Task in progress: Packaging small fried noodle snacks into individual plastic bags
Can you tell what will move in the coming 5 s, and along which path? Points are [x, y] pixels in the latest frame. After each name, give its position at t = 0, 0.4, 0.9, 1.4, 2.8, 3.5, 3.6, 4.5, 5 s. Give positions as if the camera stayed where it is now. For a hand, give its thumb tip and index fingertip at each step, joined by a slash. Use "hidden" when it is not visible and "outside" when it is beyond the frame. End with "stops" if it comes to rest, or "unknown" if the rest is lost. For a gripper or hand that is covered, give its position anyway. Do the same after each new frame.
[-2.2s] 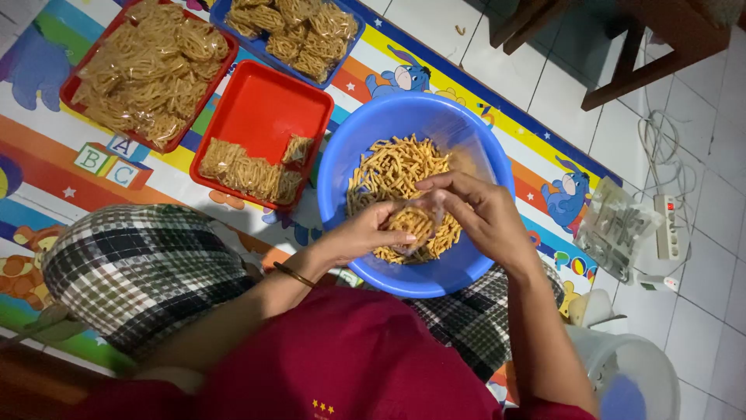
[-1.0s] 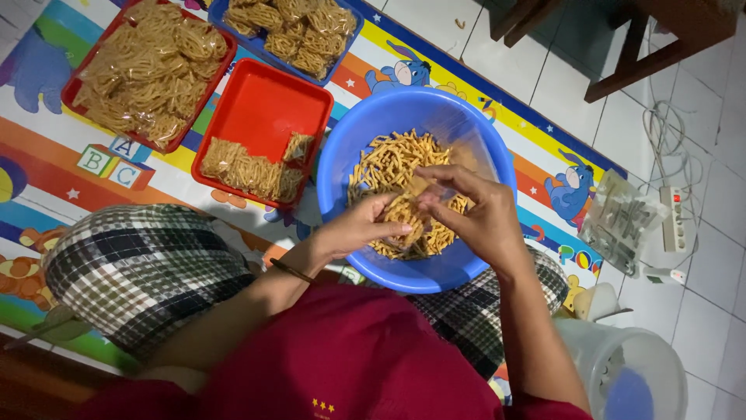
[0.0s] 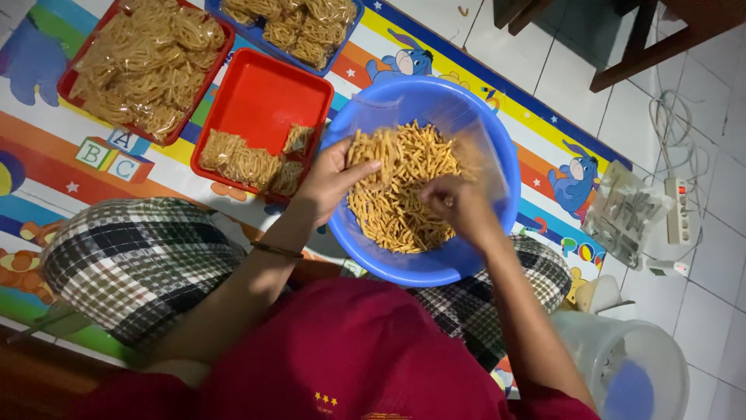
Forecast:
clear plastic bag of noodle snacks: [375, 149] [385, 160] [403, 196] [412, 210] [411, 214] [409, 224] [411, 224] [409, 225] [403, 220]
single fried noodle stick: hidden hidden [487, 151] [442, 186] hidden hidden hidden hidden hidden
left hand: [381, 166]/[379, 142] [378, 167]/[385, 166] [368, 156]/[410, 187] [387, 174]/[418, 201] [392, 189]/[407, 185] [404, 204]/[418, 203] [411, 230]/[424, 216] [410, 227]/[421, 216] [408, 236]/[412, 220]
right hand: [430, 203]/[424, 196] [401, 220]/[399, 211] [505, 150]/[510, 138] [449, 177]/[451, 165] [447, 188]/[443, 186] [442, 201]/[434, 190] [443, 202]/[433, 190] [439, 206]/[426, 202] [431, 208]/[422, 207]

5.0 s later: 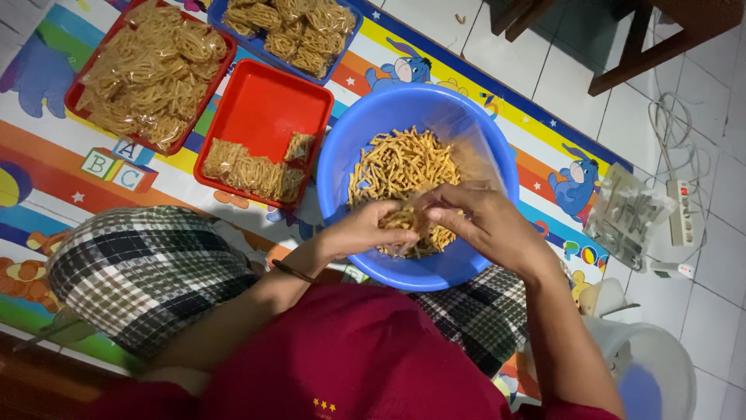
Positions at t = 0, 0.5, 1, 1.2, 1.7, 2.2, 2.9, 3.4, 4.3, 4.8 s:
clear plastic bag of noodle snacks: [403, 224] [409, 218] [406, 208] [412, 213] [407, 212] [404, 216] [385, 177] [370, 178] stops
left hand: [409, 239]/[412, 223] [404, 229]/[408, 207] [406, 217]/[400, 192] [402, 209]/[407, 197] [405, 214]/[408, 202] [404, 215]/[409, 203] [384, 180]/[385, 164] [382, 182]/[375, 168] [357, 150]/[382, 156] [356, 145]/[375, 154]
right hand: [430, 212]/[421, 211] [429, 227]/[436, 222] [418, 191]/[420, 187] [435, 194]/[438, 192] [429, 210]/[431, 207] [424, 209]/[419, 193] [456, 177]/[462, 163] [424, 197]/[423, 195] [435, 203]/[437, 192] [418, 207]/[415, 200]

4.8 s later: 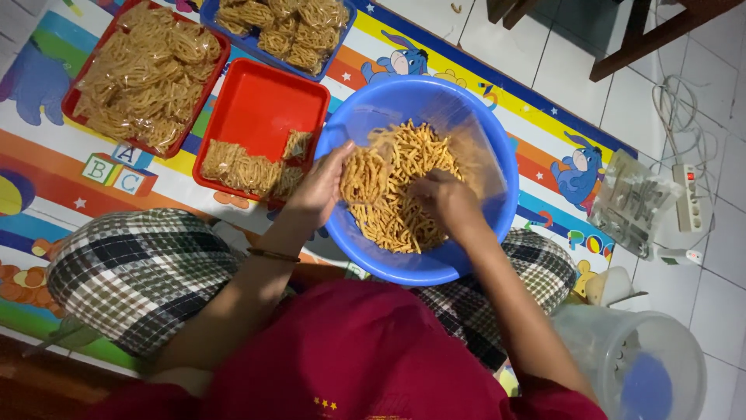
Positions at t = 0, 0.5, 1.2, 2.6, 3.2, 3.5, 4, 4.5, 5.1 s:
clear plastic bag of noodle snacks: [365, 173] [377, 177] [394, 204] [392, 216] [392, 222] [394, 230] [396, 243] [396, 242] [389, 220]
left hand: [350, 140]/[371, 148] [361, 150]/[385, 158] [397, 231]/[402, 198] [397, 237]/[406, 205] [398, 218]/[403, 206] [394, 217]/[389, 218] [411, 230]/[417, 220] [404, 219]/[406, 219] [392, 200]/[401, 197]
right hand: [418, 200]/[415, 193] [417, 203]/[417, 194] [431, 164]/[433, 155] [421, 206]/[418, 204] [421, 219]/[423, 215] [428, 214]/[430, 214] [422, 234]/[421, 233] [416, 232]/[405, 218] [418, 184]/[432, 128]

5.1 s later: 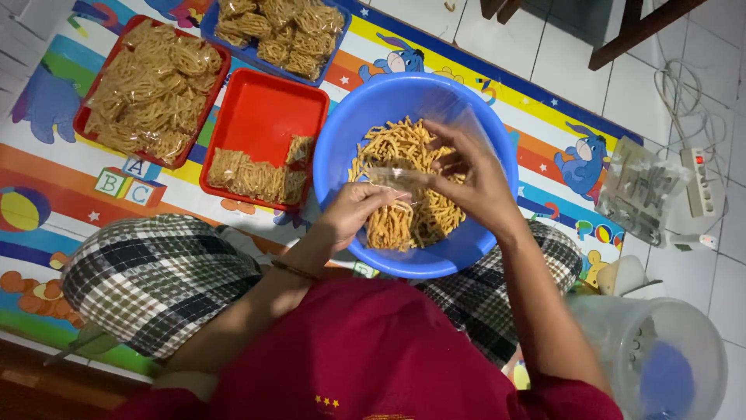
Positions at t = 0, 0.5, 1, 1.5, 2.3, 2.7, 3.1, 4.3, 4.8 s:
clear plastic bag of noodle snacks: [390, 218] [395, 227] [424, 264] [482, 295] [473, 300] [438, 297] [427, 300] [434, 285] [404, 164]
left hand: [393, 199]/[402, 196] [390, 198]/[396, 175] [398, 233]/[412, 216] [414, 253]/[430, 239] [420, 247]/[426, 235] [398, 250]/[396, 243] [395, 257]/[404, 256] [404, 240]/[408, 218] [361, 165]/[369, 145]
right hand: [416, 181]/[426, 124] [411, 185]/[416, 182] [417, 205]/[433, 212] [457, 223]/[463, 223] [531, 273]/[541, 255] [416, 259]/[414, 245] [416, 269]/[414, 259] [412, 280]/[404, 243] [424, 203]/[466, 155]

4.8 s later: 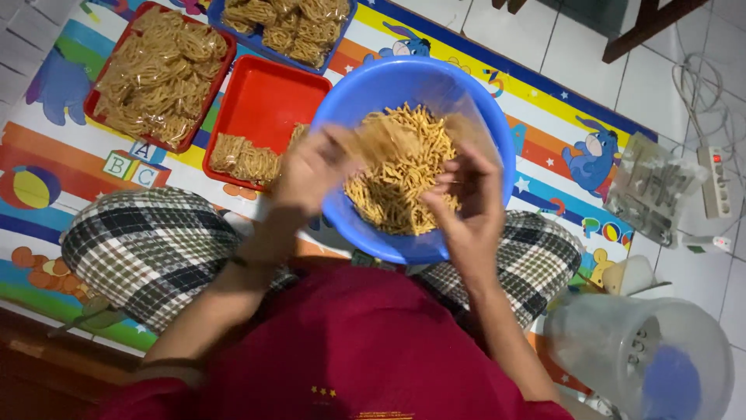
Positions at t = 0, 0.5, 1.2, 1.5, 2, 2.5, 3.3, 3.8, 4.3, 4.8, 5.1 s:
clear plastic bag of noodle snacks: [379, 140] [267, 102] [286, 141] [277, 137] stops
blue basin of noodle snacks: [413, 161] [406, 145] [413, 156] [403, 166] stops
stack of empty clear plastic bags: [472, 134] [472, 134] [472, 134] [475, 142] [461, 143] [438, 153] [453, 158] [467, 140] stops
small clear plastic bag: hidden hidden hidden hidden hidden hidden [408, 149] [396, 169] [404, 189] [404, 191] [402, 200]
left hand: [359, 153]/[368, 133] [270, 122]/[258, 118] [275, 153]/[270, 148] [277, 115]/[272, 105] [359, 114]/[373, 100] [413, 168]/[403, 168] [400, 164]/[399, 162] [387, 159]/[392, 160] [402, 184]/[400, 146] [393, 177]/[410, 146] [393, 166]/[398, 168]
right hand: [420, 192]/[464, 145] [489, 183]/[510, 157] [518, 185]/[517, 174] [484, 161]/[498, 139] [484, 137]/[488, 139] [446, 173]/[456, 164] [447, 181]/[460, 172] [479, 141]/[489, 126] [406, 163]/[414, 146] [413, 161]/[420, 146] [416, 162]/[423, 150]

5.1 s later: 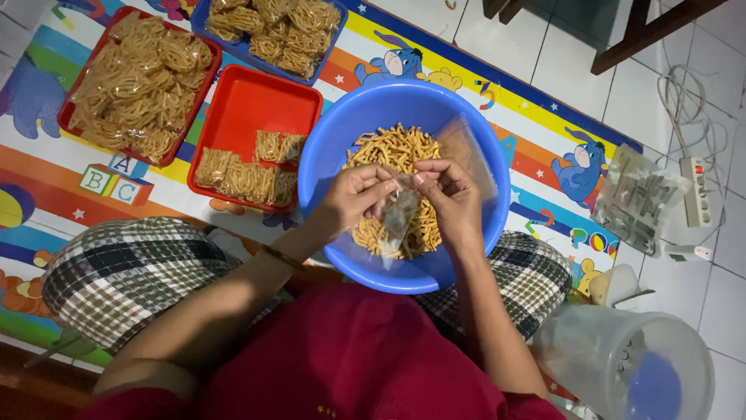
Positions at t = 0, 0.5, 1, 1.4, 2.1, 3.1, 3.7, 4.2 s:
small clear plastic bag: [399, 216] [405, 207] [392, 187] [377, 168] [382, 210] [385, 210] [399, 223] [401, 223]
left hand: [391, 183]/[395, 184] [386, 194]/[395, 206] [376, 177]/[369, 173] [352, 163]/[363, 160] [381, 206]/[383, 213] [374, 210]/[384, 205] [389, 216]/[400, 205] [387, 218]/[392, 216]
right hand: [413, 178]/[419, 166] [421, 173]/[426, 158] [414, 186]/[421, 148] [430, 250]/[429, 224] [420, 248]/[421, 220] [417, 256]/[416, 235] [439, 229]/[438, 214] [428, 223]/[427, 212]

